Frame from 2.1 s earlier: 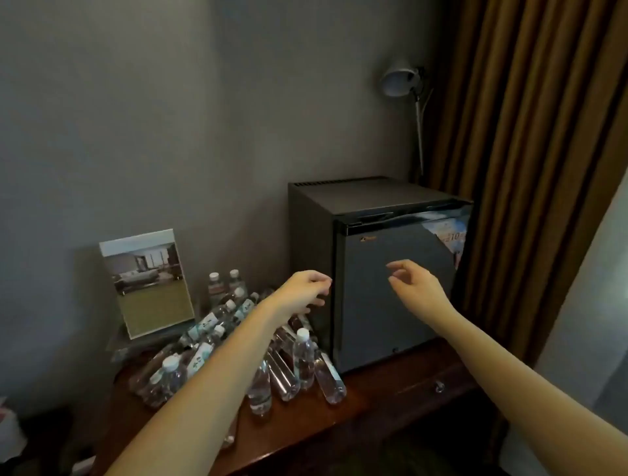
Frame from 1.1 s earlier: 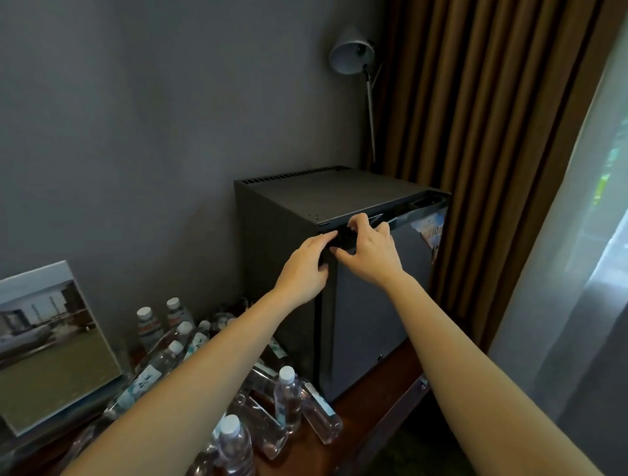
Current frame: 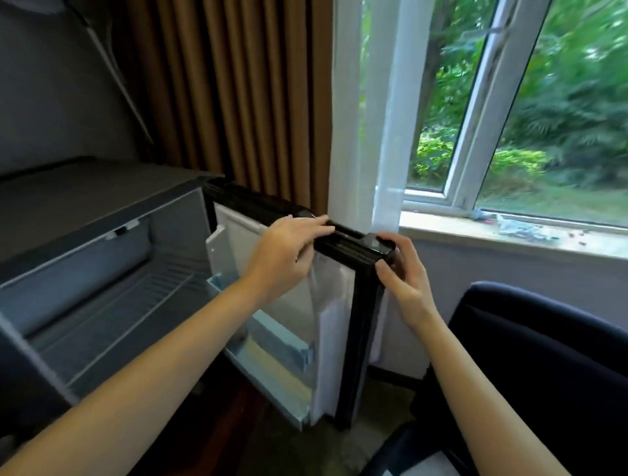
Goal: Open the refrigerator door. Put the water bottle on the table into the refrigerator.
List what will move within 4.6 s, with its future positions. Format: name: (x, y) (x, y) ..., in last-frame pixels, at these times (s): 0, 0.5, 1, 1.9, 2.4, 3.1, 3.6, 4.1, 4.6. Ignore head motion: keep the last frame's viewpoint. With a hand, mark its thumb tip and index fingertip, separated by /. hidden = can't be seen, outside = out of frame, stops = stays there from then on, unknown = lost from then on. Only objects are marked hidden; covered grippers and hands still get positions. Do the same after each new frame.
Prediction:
mini refrigerator door: (289, 309) (314, 266) (309, 257) (268, 247) stops
left hand: (307, 242)/(328, 227) (333, 222)/(348, 186) (292, 198)/(288, 177) (283, 235)/(281, 202) (173, 364)/(176, 343) outside outside outside outside
right hand: (371, 262)/(373, 237) (403, 193)/(408, 193) (370, 175)/(390, 173) (329, 231)/(332, 231) (210, 338)/(209, 340) outside outside outside outside

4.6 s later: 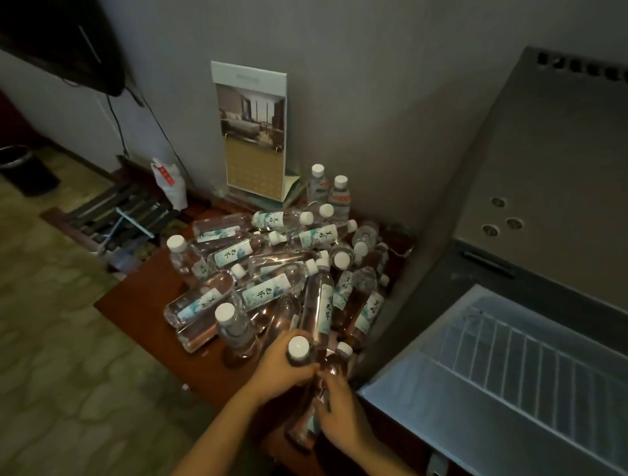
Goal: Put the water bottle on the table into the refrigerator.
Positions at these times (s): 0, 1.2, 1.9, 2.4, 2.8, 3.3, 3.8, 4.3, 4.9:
clear water bottle with white and teal label: (299, 360) (309, 412) outside (621, 460) outside outside outside stops
left hand: (316, 370)/(313, 340) (285, 463)/(310, 426) outside/(458, 461) outside outside outside outside outside (320, 384)/(332, 409)
right hand: (310, 397)/(309, 366) (286, 452)/(312, 425) outside outside outside outside outside outside (379, 435)/(365, 415)

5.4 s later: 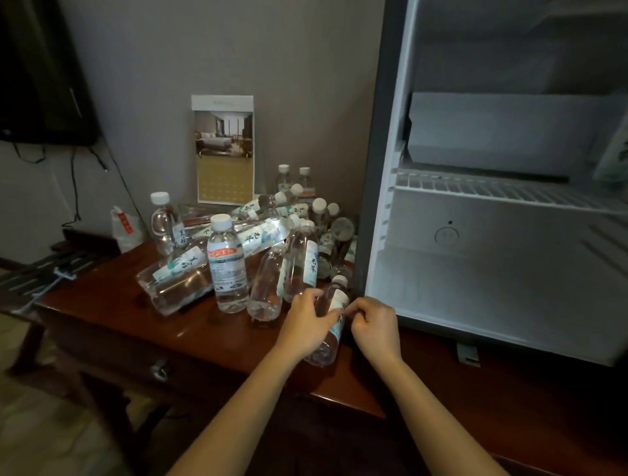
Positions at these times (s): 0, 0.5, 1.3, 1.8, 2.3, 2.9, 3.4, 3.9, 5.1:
clear water bottle with white and teal label: (329, 322) (324, 322) (329, 313) (365, 305) (554, 178) (627, 112) (590, 110) (592, 112) (598, 108)
left hand: (339, 311)/(324, 296) (348, 323)/(314, 298) (329, 331)/(312, 296) (372, 339)/(342, 269) (508, 245)/(491, 155) (601, 165)/(576, 83) (578, 158)/(552, 107) (578, 158)/(551, 124) (557, 131)/(555, 138)
right hand: (358, 314)/(343, 315) (354, 326)/(341, 322) (327, 318)/(348, 273) (363, 300)/(374, 261) (520, 212)/(527, 170) (603, 142)/outside (582, 178)/(580, 133) (587, 184)/(581, 147) (573, 194)/(574, 148)

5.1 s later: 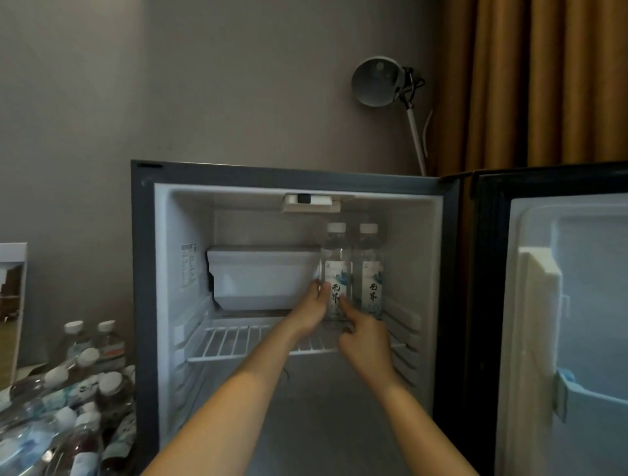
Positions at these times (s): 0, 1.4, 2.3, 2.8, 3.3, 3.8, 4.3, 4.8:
clear water bottle with white and teal label: (78, 451) outside outside (120, 427) (326, 283) (310, 282) (295, 272) (302, 274)
left hand: (327, 280)/(330, 281) outside outside (55, 463)/(87, 390) (290, 308)/(302, 266) (299, 298)/(291, 275) (294, 294)/(283, 281) (300, 294)/(289, 280)
right hand: (347, 334)/(339, 294) outside outside outside/(126, 386) (287, 337)/(312, 278) (289, 310)/(310, 264) (300, 307)/(300, 302) (323, 314)/(318, 314)

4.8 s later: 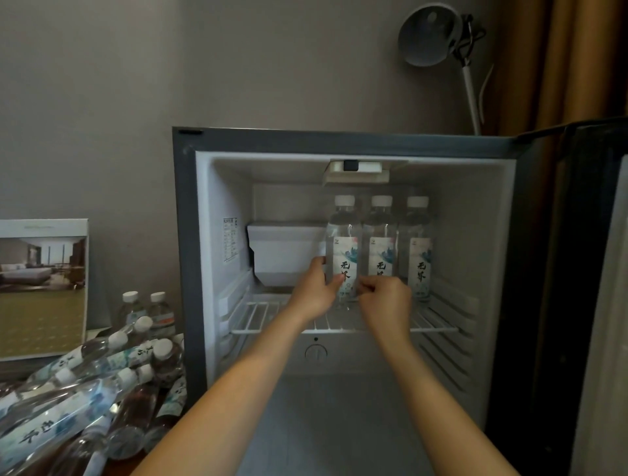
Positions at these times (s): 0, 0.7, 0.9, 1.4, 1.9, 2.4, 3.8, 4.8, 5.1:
clear water bottle with white and teal label: (83, 451) (83, 451) (83, 451) outside outside outside (316, 254) (308, 247) (310, 246)
left hand: (342, 271)/(330, 257) (136, 349)/(129, 335) (52, 453)/(49, 434) outside/(55, 471) outside outside (333, 291)/(311, 238) (317, 268)/(298, 249) (305, 289)/(296, 263)
right hand: (367, 293)/(361, 293) (220, 343)/(201, 359) (115, 457)/outside (122, 465)/outside outside outside (317, 275)/(324, 239) (335, 293)/(323, 268) (323, 293)/(308, 275)

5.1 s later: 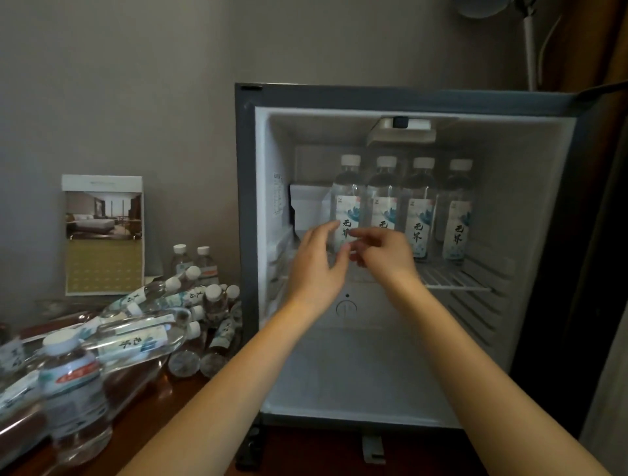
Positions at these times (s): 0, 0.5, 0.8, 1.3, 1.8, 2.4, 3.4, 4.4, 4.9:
clear water bottle with red and teal labels: (75, 398) (75, 398) (66, 400) (101, 410) (150, 402) (208, 357) (327, 206) (313, 204) (313, 203)
left hand: (346, 242)/(338, 219) (82, 371)/(66, 345) (92, 436)/(51, 379) (119, 466)/(82, 437) (175, 452)/(158, 410) (230, 398)/(212, 352) (335, 242)/(309, 207) (321, 230)/(294, 220) (323, 261)/(313, 223)
right hand: (362, 249)/(348, 232) (175, 361)/(157, 362) (105, 431)/(117, 399) (75, 461)/(95, 394) (146, 439)/(159, 397) (211, 369)/(209, 340) (326, 234)/(336, 209) (337, 254)/(323, 220) (340, 235)/(326, 241)

